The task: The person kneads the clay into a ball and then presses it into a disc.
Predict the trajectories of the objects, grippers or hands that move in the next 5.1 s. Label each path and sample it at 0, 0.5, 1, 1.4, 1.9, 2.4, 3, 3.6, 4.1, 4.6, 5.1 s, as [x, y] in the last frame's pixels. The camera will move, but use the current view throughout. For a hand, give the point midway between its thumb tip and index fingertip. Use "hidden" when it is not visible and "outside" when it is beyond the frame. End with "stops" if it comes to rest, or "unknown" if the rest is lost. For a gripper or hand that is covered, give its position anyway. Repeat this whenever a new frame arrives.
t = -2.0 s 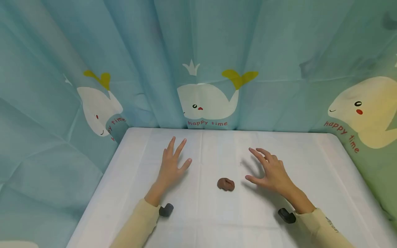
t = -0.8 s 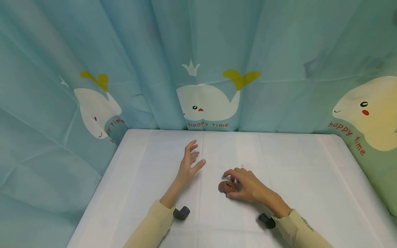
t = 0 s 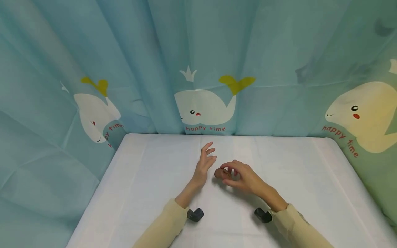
brown lump of clay: [222, 174] [220, 171] [221, 171] [223, 170] [226, 169] stops
left hand: [214, 150] [219, 148] [218, 147] [214, 145] [218, 147] [217, 145] [221, 143] [219, 145] [220, 143] [217, 141] [222, 145]
right hand: [223, 176] [219, 173] [219, 172] [223, 159] [226, 149] [230, 144] [235, 146] [233, 141] [230, 142] [228, 145] [232, 142]

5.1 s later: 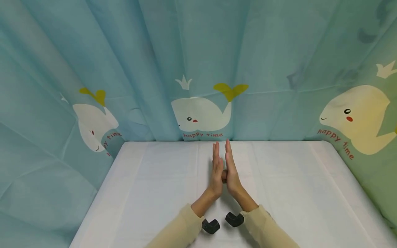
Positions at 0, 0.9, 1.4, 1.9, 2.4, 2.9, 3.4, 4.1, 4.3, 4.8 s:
brown lump of clay: [225, 176] [227, 176] [227, 174] [227, 176] [226, 173] [227, 175] [229, 173] [229, 173] [232, 172] [228, 171]
left hand: [219, 150] [219, 144] [219, 147] [218, 146] [220, 144] [218, 141] [224, 146] [222, 143] [225, 144] [223, 137]
right hand: [228, 147] [230, 148] [230, 141] [231, 145] [231, 145] [232, 147] [237, 139] [234, 141] [237, 140] [235, 145]

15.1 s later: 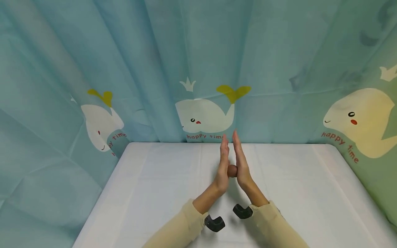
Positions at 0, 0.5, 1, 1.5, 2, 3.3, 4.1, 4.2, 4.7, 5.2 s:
left hand: [224, 142] [227, 139] [228, 141] [228, 139] [227, 142] [226, 135] [226, 135] [228, 137] [224, 134] [231, 137]

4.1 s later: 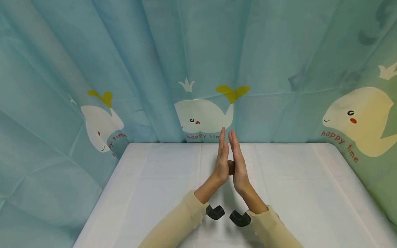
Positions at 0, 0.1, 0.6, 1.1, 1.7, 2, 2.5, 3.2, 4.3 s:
left hand: [225, 135] [227, 136] [223, 134] [230, 136] [226, 137] [224, 134] [228, 140] stops

